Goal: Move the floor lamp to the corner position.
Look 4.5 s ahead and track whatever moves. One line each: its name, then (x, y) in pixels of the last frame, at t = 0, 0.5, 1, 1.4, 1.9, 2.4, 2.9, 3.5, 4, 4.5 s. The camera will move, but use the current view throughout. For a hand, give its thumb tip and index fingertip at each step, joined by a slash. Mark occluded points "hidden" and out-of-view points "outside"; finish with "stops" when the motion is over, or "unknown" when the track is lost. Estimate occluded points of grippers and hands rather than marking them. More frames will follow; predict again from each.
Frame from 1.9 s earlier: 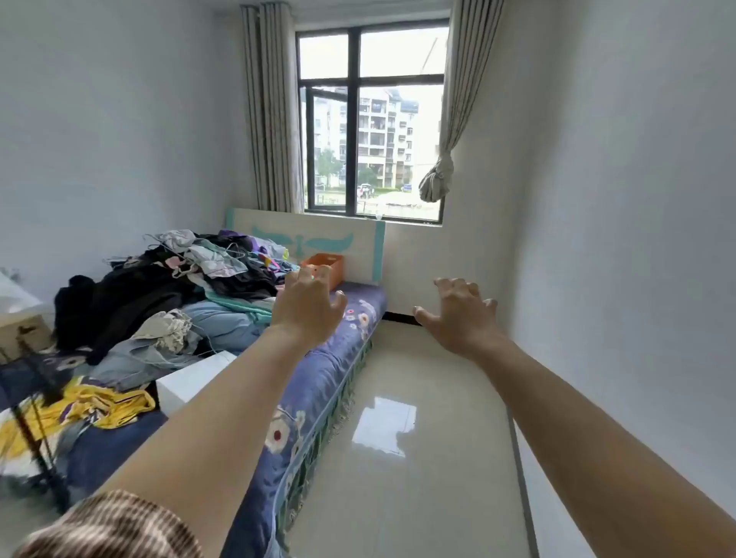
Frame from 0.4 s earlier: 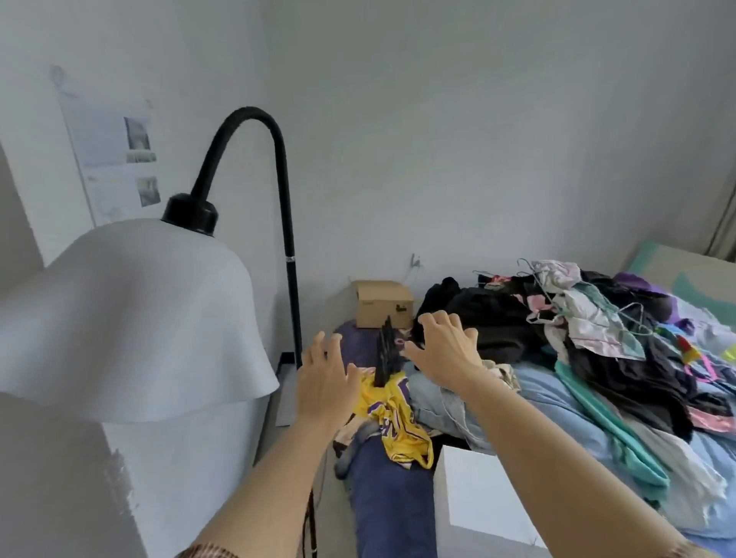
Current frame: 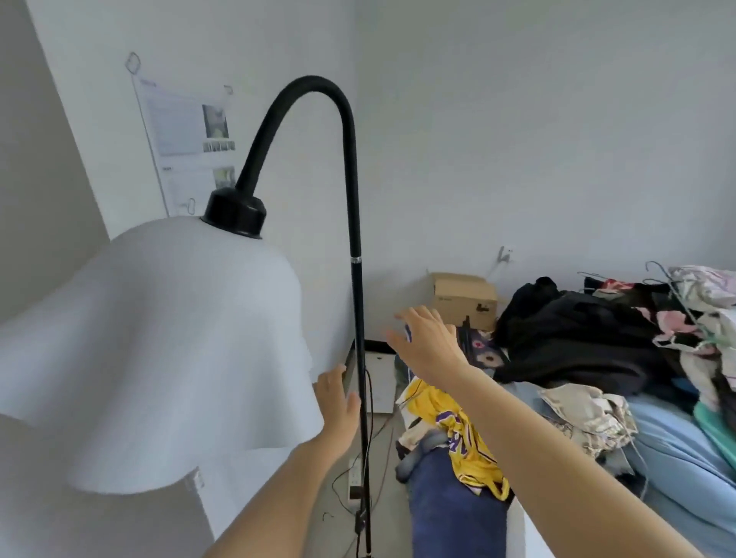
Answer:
black floor lamp with white shade: (359, 305) (355, 303) (357, 309) (369, 329) outside hidden hidden hidden hidden hidden
black power cord with inline switch: (361, 518) (361, 518) (356, 509) outside outside outside hidden hidden hidden hidden
left hand: (353, 385)/(344, 360) (362, 387)/(365, 398) (361, 400)/(366, 405) (365, 454)/(371, 464) outside unknown
right hand: (387, 327)/(395, 312) (349, 322)/(345, 327) (349, 332)/(346, 336) (355, 366)/(356, 377) outside unknown

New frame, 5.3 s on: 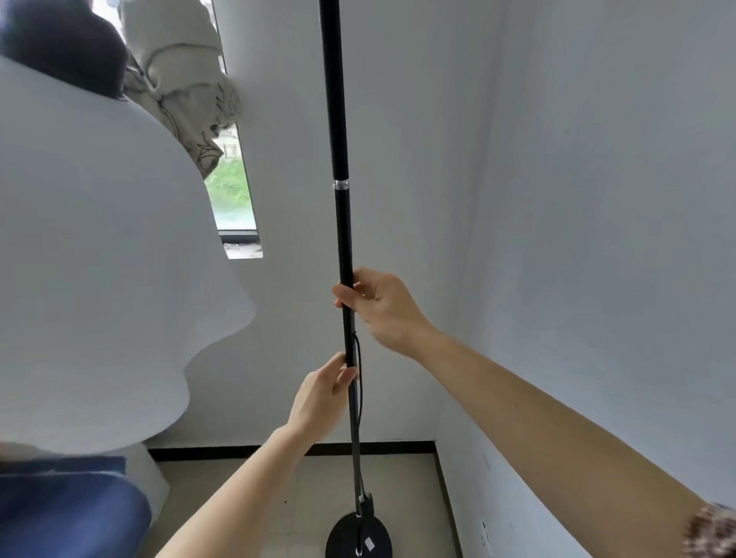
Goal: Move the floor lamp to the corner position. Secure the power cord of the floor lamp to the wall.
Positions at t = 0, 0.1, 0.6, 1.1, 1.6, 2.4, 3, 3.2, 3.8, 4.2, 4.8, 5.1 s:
black floor lamp with white shade: (345, 255) (363, 243) (405, 223) (422, 227) (421, 220) (414, 223) (411, 229) stops
black power cord with inline switch: (367, 504) (384, 462) (426, 355) (423, 327) (426, 321) (421, 325) (410, 342) (410, 342) (431, 350) (448, 359) (448, 343) (425, 370)
left hand: (350, 367)/(358, 369) (366, 344)/(373, 346) (409, 296)/(415, 296) (422, 288)/(427, 293) (424, 280)/(424, 285) (416, 283)/(420, 282) (396, 305)/(405, 303) (395, 311)/(405, 307) (417, 306)/(420, 311) (415, 360)/(422, 363) (447, 361)/(456, 366) (434, 366)/(441, 369)
right hand: (335, 287)/(338, 295) (358, 266)/(358, 275) (405, 230)/(407, 240) (419, 230)/(418, 236) (417, 225)/(416, 230) (414, 235)/(413, 237) (430, 299)/(423, 297) (429, 331)/(421, 323) (418, 360)/(414, 368) (461, 338)/(450, 355) (482, 371)/(462, 382) (447, 402)/(431, 414)

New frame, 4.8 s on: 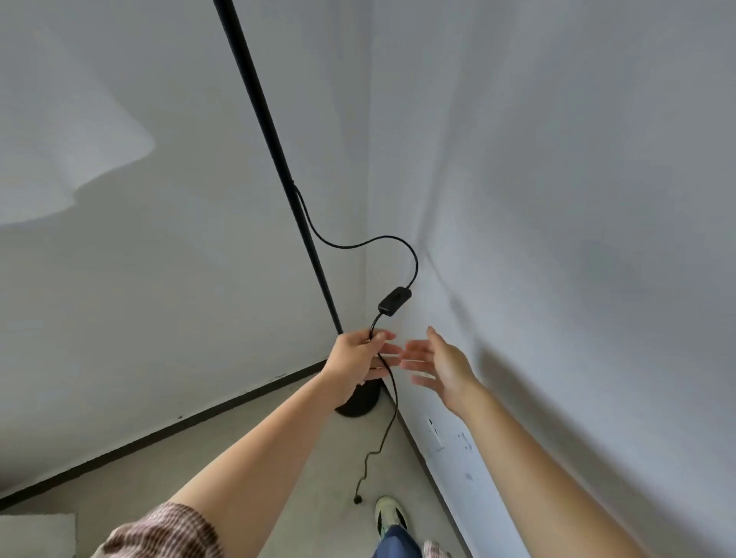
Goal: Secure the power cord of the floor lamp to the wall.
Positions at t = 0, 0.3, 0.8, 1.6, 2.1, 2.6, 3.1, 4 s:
black power cord with inline switch: (379, 316) (355, 364) (378, 391) (403, 391) (404, 384) (413, 390) (418, 391) (419, 399)
left hand: (381, 334)/(395, 339) (364, 345)/(374, 347) (371, 366)/(377, 371) (413, 388)/(416, 390) (409, 361)/(408, 367) (421, 373)/(419, 379) stops
right hand: (427, 330)/(403, 349) (392, 387)/(376, 420) (416, 420)/(413, 433) (428, 402)/(424, 410) (436, 413)/(433, 415) (441, 405)/(439, 400) (446, 413)/(443, 401) (447, 457)/(445, 447)

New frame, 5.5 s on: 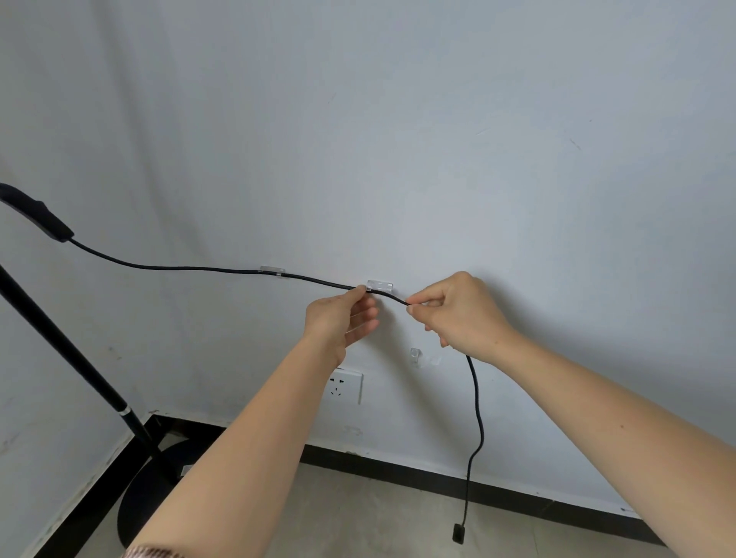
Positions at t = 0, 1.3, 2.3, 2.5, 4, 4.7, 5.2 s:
black power cord with inline switch: (333, 284) (355, 286) (366, 280) (365, 280) (367, 279) (367, 275) (372, 271)
left hand: (366, 289)/(370, 297) (362, 285)/(367, 293) (417, 369)/(421, 370) (424, 372)/(424, 375) (420, 354)/(418, 364) (397, 370)/(401, 375) (384, 462)/(388, 484)
right hand: (413, 305)/(405, 303) (463, 356)/(467, 381) (432, 396)/(430, 412) (427, 393)/(424, 408) (436, 397)/(434, 401) (404, 393)/(403, 405) (394, 397)/(391, 407)

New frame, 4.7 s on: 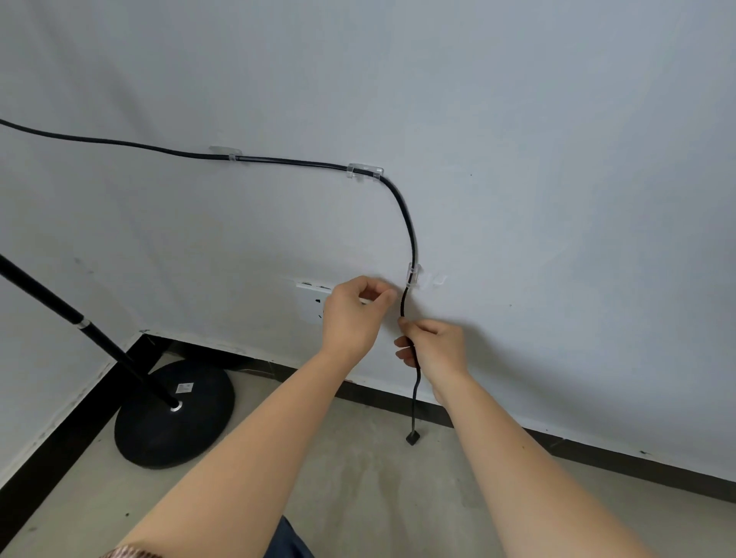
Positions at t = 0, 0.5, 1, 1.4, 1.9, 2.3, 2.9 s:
black power cord with inline switch: (357, 170) (363, 165) (377, 151) (436, 262) (434, 278) stops
left hand: (390, 289)/(393, 295) (376, 392)/(379, 413) (346, 390)/(347, 389) (341, 369)/(340, 365) (335, 360)/(336, 360) (336, 364)/(326, 363) (331, 360)/(334, 358)
right hand: (399, 318)/(396, 331) (386, 321)/(382, 332) (384, 337)/(386, 338) (369, 359)/(373, 361) (365, 356)/(362, 358) (363, 352)/(364, 357) (375, 358)/(374, 362)

